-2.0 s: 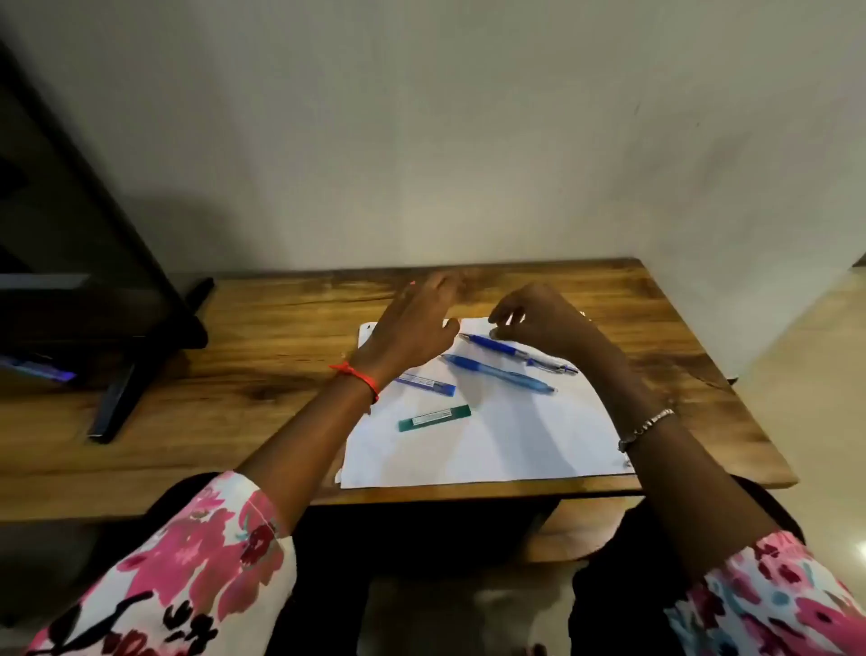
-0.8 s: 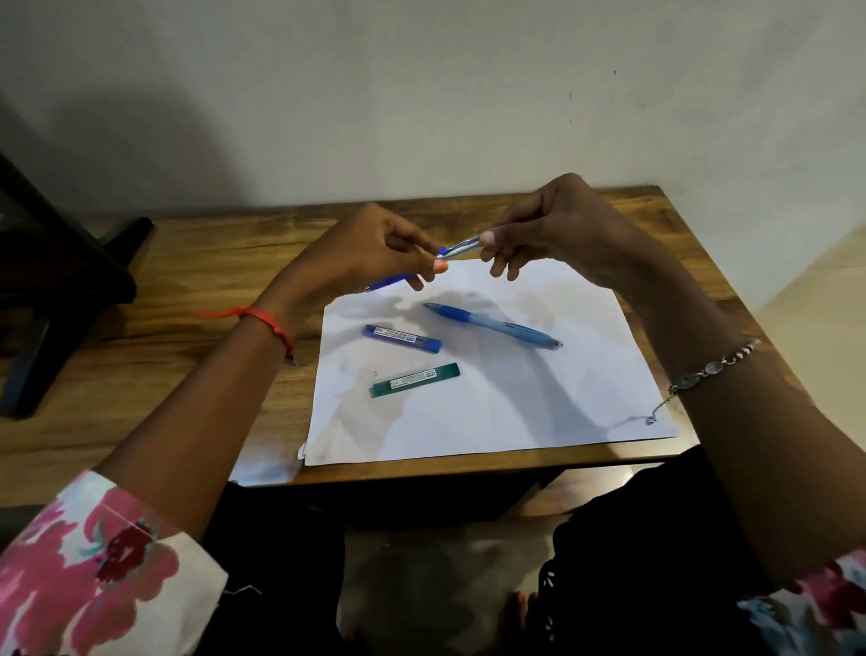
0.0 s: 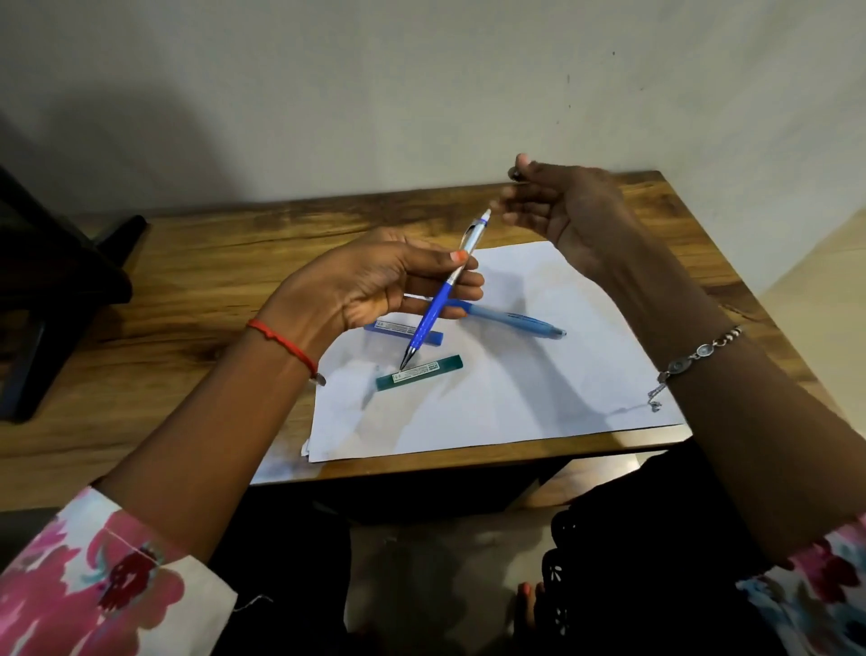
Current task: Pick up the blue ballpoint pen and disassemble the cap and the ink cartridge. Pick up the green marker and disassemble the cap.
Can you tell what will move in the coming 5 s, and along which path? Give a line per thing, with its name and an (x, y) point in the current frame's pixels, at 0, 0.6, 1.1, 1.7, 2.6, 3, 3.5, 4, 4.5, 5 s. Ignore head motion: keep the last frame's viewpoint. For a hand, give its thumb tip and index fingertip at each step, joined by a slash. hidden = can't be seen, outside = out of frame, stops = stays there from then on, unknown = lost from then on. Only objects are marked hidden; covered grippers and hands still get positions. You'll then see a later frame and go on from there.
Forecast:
blue and silver mechanical pencil: (447, 287) (448, 290) (453, 275) (417, 278) (440, 262) (443, 275) (440, 281) (440, 293) stops
small silver pencil cap: (516, 173) hidden hidden hidden (514, 286) (514, 286) (513, 288) (539, 293) stops
left hand: (464, 259)/(475, 271) (463, 258)/(474, 267) (471, 239)/(481, 251) (451, 252)/(452, 260) (452, 266)/(449, 249) (449, 278)/(445, 261) (449, 291)/(439, 267) (417, 257)/(413, 238) (417, 298)/(419, 287) (425, 314)/(427, 304)
right hand: (514, 164)/(507, 179) (477, 211)/(478, 216) (480, 198)/(481, 203) (503, 260)/(505, 259) (513, 272)/(503, 263) (509, 274)/(503, 262) (507, 275)/(502, 263) (505, 267)/(502, 257) (459, 358)/(454, 342) (455, 360)/(446, 349)

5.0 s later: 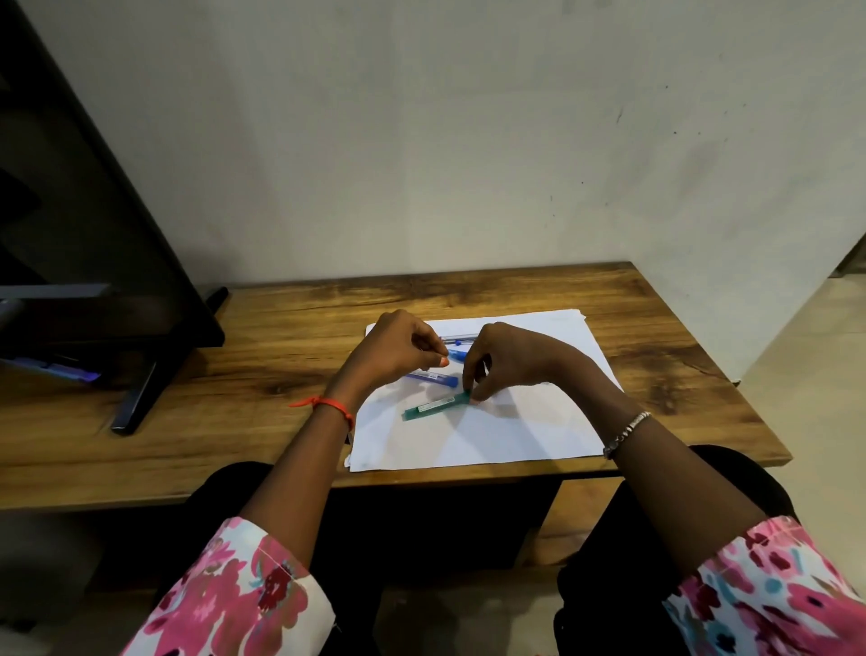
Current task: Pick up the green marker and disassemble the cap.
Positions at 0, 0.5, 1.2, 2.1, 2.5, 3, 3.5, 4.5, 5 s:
green lead refill case: (436, 404) (454, 338) (461, 338) (439, 335) (441, 337) (441, 332) (445, 335) (453, 339) (454, 340)
small green case cap: (463, 398) (471, 311) (483, 289) (502, 341) (503, 350) (506, 344) (520, 330) hidden hidden
left hand: (445, 361)/(445, 354) (456, 323)/(474, 331) (464, 323)/(479, 329) (457, 323)/(457, 328) (459, 326)/(460, 329) (458, 320)/(462, 327) (457, 320)/(472, 331) (459, 322)/(479, 334) (460, 324)/(482, 335)
right hand: (467, 397)/(460, 389) (480, 320)/(466, 303) (488, 288)/(481, 292) (475, 336)/(465, 339) (475, 343)/(464, 347) (479, 335)/(470, 339) (480, 314)/(485, 326) (485, 303)/(488, 314) (484, 300)/(491, 318)

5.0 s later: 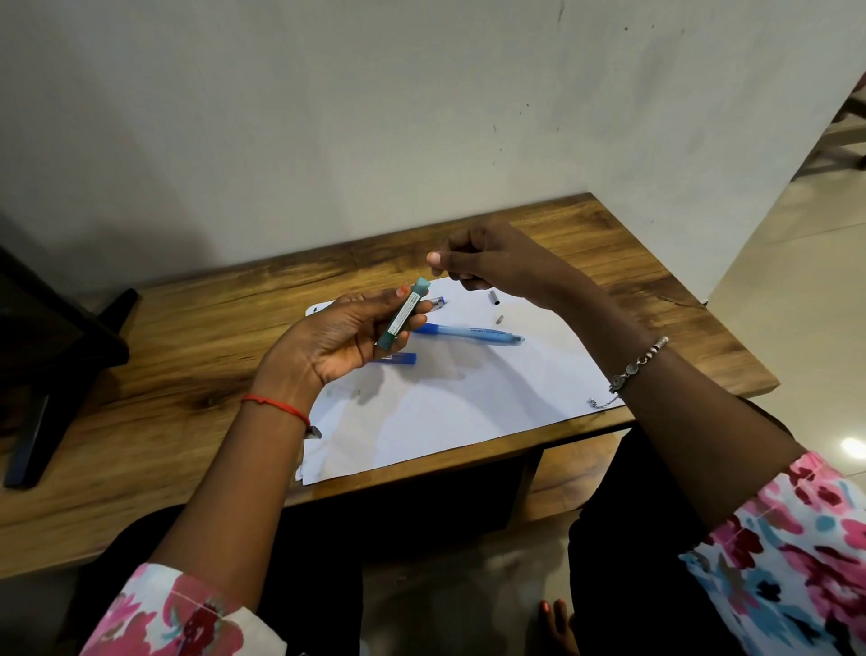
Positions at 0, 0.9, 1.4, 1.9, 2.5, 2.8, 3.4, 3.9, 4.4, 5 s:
green lead refill case: (403, 312) (399, 314) (395, 326) (396, 328) (397, 328) (394, 326) (396, 320) (390, 313) (384, 312) (412, 343)
left hand: (406, 293)/(431, 304) (412, 294)/(421, 301) (415, 311)/(418, 318) (414, 312)/(418, 320) (416, 316)/(420, 324) (412, 309)/(418, 318) (412, 299)/(419, 311) (400, 297)/(405, 305) (395, 303)/(395, 306) (419, 327)/(429, 328)
right hand: (430, 261)/(442, 281) (441, 302)/(432, 308) (438, 329)/(431, 337) (436, 329)/(432, 336) (436, 328)/(428, 335) (433, 322)/(425, 331) (431, 309)/(425, 316) (420, 308)/(413, 310) (420, 316)/(413, 321) (437, 310)/(436, 311)

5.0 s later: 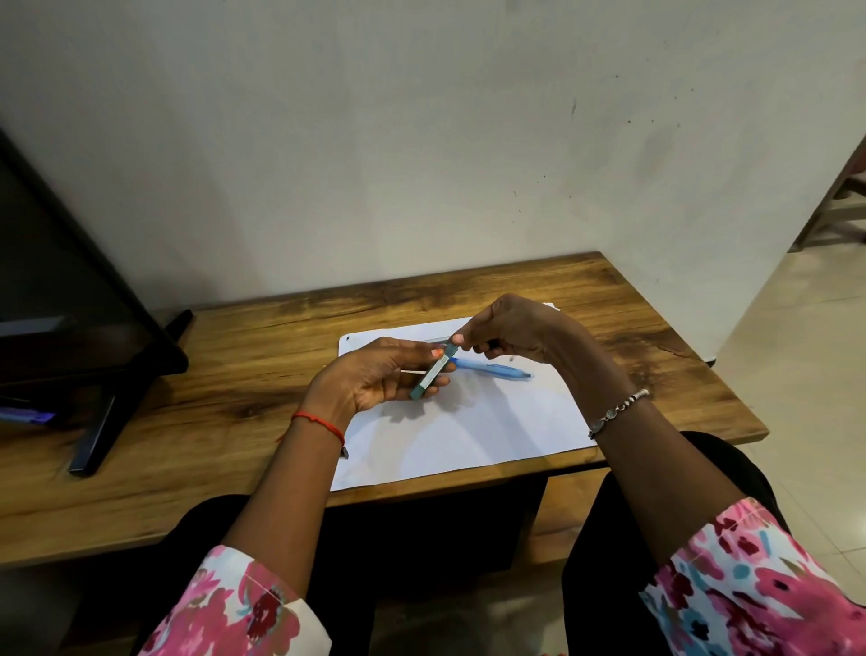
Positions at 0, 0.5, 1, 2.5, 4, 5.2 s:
green lead refill case: (434, 371) (433, 366) (435, 355) (430, 342) (433, 340) (434, 351)
small green case cap: hidden hidden hidden (486, 293) (449, 299) (446, 320)
left hand: (442, 357)/(450, 359) (438, 351)/(451, 345) (436, 342)/(450, 332) (429, 327)/(448, 320) (434, 328)/(450, 318) (437, 337)/(449, 330)
right hand: (457, 344)/(456, 345) (453, 331)/(454, 326) (450, 300)/(443, 306) (483, 295)/(463, 281) (453, 302)/(447, 290) (457, 316)/(444, 306)

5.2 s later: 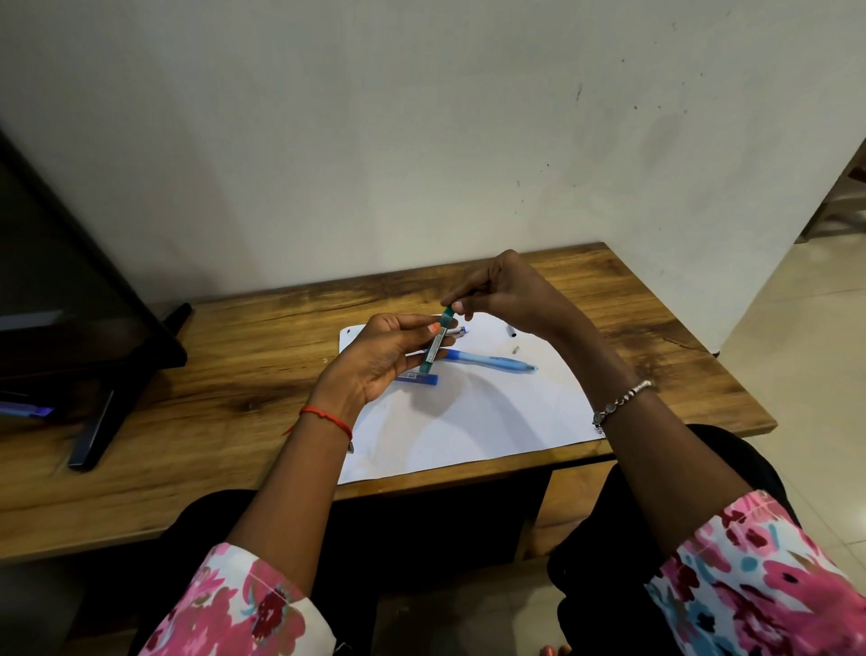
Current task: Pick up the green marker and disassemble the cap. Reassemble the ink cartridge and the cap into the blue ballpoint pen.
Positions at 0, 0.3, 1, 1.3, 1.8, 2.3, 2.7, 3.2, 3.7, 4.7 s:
blue and silver mechanical pencil: (459, 333) (459, 333) (459, 333) (459, 333) (459, 333) (424, 332) (420, 285) (417, 265) (409, 271) (402, 273)
green lead refill case: (436, 344) (436, 348) (432, 338) (442, 381) (442, 392) stops
small green case cap: (448, 312) (450, 318) (452, 315) (467, 366) (468, 380) stops
thin pencil lead: hidden hidden hidden hidden (452, 326) (475, 291) (494, 237) (468, 208) (465, 213) hidden
left hand: (439, 329)/(452, 322) (439, 335)/(448, 326) (437, 323)/(448, 324) (424, 322)/(429, 321) (440, 333)/(445, 325) (429, 332)/(431, 326) (422, 299)/(430, 293) (436, 284)/(439, 275) stops
right hand: (459, 309)/(446, 298) (461, 311)/(447, 306) (466, 310)/(452, 302) (475, 361)/(469, 358) (455, 316)/(455, 321) (481, 281)/(477, 288) (489, 232)/(487, 228) (465, 201)/(463, 193) (462, 204)/(461, 196) (468, 217)/(465, 227)

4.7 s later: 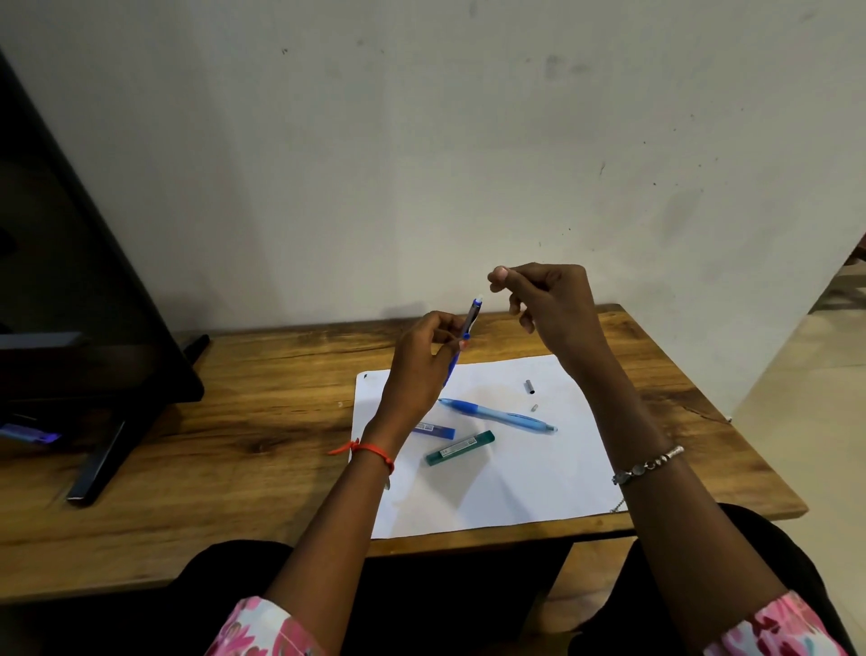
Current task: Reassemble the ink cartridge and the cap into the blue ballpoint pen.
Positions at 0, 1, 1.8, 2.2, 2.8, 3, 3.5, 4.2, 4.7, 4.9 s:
small silver pencil cap: (529, 387) (529, 387) (529, 387) (529, 387) (529, 387) (519, 389) (501, 274) (481, 289) stops
tiny white pencil eraser: (533, 407) hidden (482, 296) (486, 297) (475, 292) (473, 290) (480, 290) hidden hidden hidden
left hand: (462, 337)/(463, 327) (459, 339)/(459, 329) (457, 341)/(460, 332) (455, 337)/(461, 327) (447, 336)/(451, 326) (447, 334)/(451, 323) (451, 335)/(455, 322) (449, 335)/(453, 324) (448, 331)/(454, 317) (448, 324)/(454, 312)
right hand: (497, 276)/(493, 284) (512, 331)/(513, 335) (487, 291)/(483, 280) (492, 293)/(484, 283) (506, 365)/(513, 358) (521, 384)/(519, 369) (506, 269)/(509, 248) (487, 283)/(486, 257) (484, 284)/(480, 264) (479, 285)/(473, 266)

